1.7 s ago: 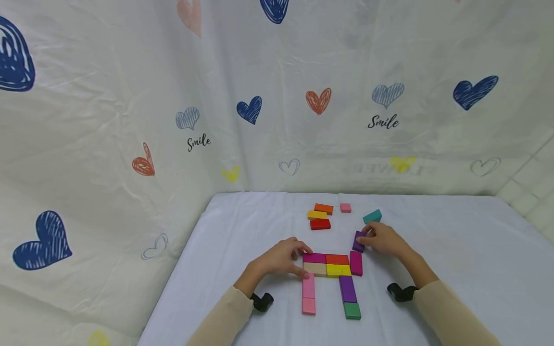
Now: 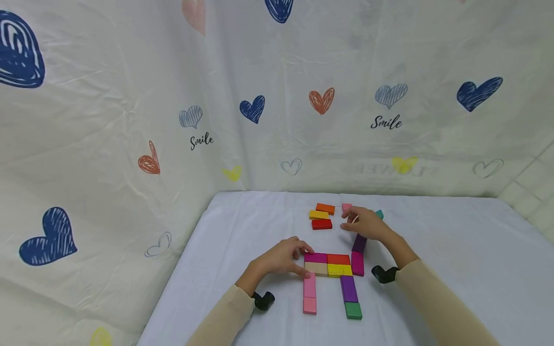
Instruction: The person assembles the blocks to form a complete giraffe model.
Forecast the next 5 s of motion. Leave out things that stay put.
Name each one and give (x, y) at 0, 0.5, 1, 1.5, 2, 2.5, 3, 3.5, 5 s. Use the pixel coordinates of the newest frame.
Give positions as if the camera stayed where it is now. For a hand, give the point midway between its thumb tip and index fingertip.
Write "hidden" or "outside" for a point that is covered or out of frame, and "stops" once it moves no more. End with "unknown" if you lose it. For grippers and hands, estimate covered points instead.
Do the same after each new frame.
red rectangular block: (322, 224) (322, 224) (332, 223) (355, 220) (360, 222) (362, 223) (366, 225) stops
right hand: (349, 224) (336, 226) (347, 227) (370, 228) (372, 220) (370, 221) (377, 224) (375, 225) (363, 209)

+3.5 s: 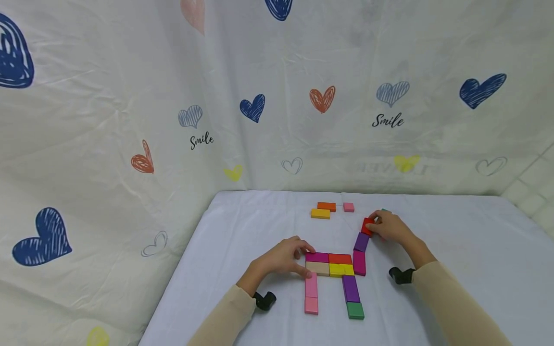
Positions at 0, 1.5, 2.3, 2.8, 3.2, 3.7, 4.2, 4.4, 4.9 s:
golden yellow rectangular block: (320, 213) (320, 213) (320, 213) (324, 218) (340, 212) (365, 207) (376, 209) stops
right hand: (377, 225) (364, 209) (333, 216) (338, 220) (353, 216) (378, 214) (390, 219) (391, 218) (388, 204)

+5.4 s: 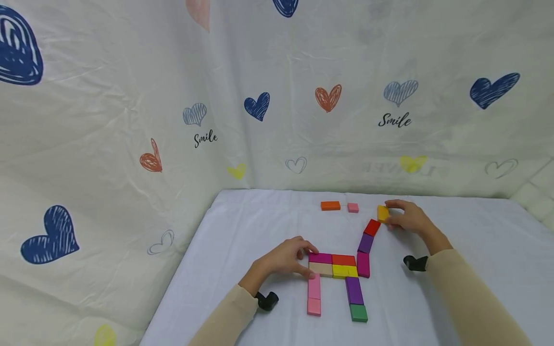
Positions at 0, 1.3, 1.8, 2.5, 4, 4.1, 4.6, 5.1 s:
small pink square block: (353, 208) (353, 208) (353, 208) (353, 208) (366, 200) (370, 200) (385, 201) (392, 204)
right hand: (394, 212) (394, 215) (394, 215) (370, 202) (375, 202) (379, 202) (394, 201) (403, 205)

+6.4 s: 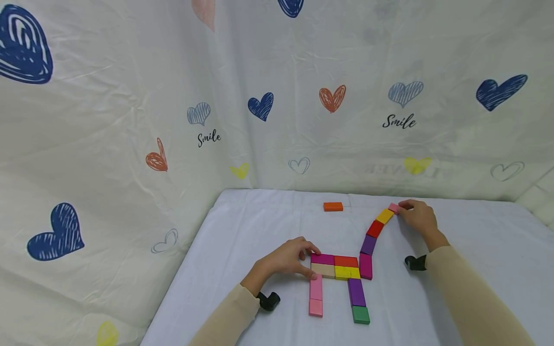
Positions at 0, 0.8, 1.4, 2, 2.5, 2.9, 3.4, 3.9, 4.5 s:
teal triangular block: (416, 221) (416, 221) (416, 221) (422, 224) (416, 224) (413, 221) (412, 223) (410, 217) (406, 213)
right hand: (408, 208) (407, 209) (423, 204) (431, 219) (428, 222) (422, 223) (426, 224) (422, 217) (417, 212)

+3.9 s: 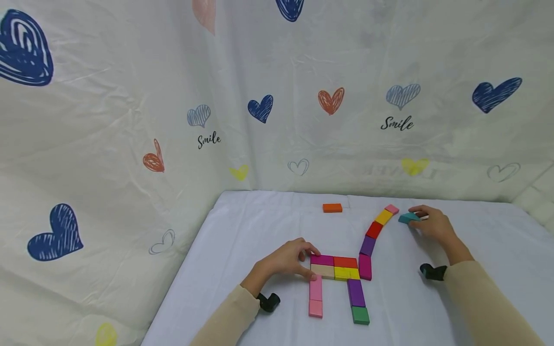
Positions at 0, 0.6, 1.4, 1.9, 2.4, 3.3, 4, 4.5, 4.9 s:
right hand: (420, 218) (415, 213) (413, 212) (415, 213) (418, 203) (360, 260) (358, 267) stops

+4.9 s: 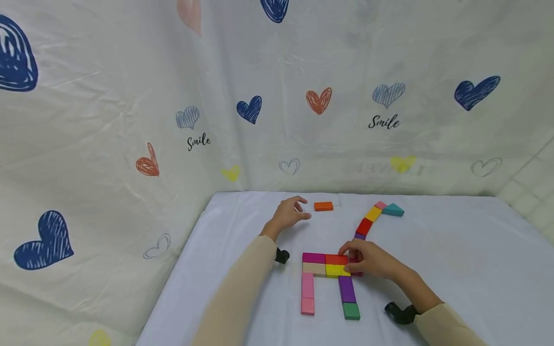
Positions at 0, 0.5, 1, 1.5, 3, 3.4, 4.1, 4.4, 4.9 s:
orange rectangular block: (323, 206) (323, 206) (323, 207) (314, 215) (289, 248) (288, 253) (290, 259) stops
left hand: (317, 210) (323, 207) (323, 208) (314, 218) (297, 249) (297, 256) (297, 262) stops

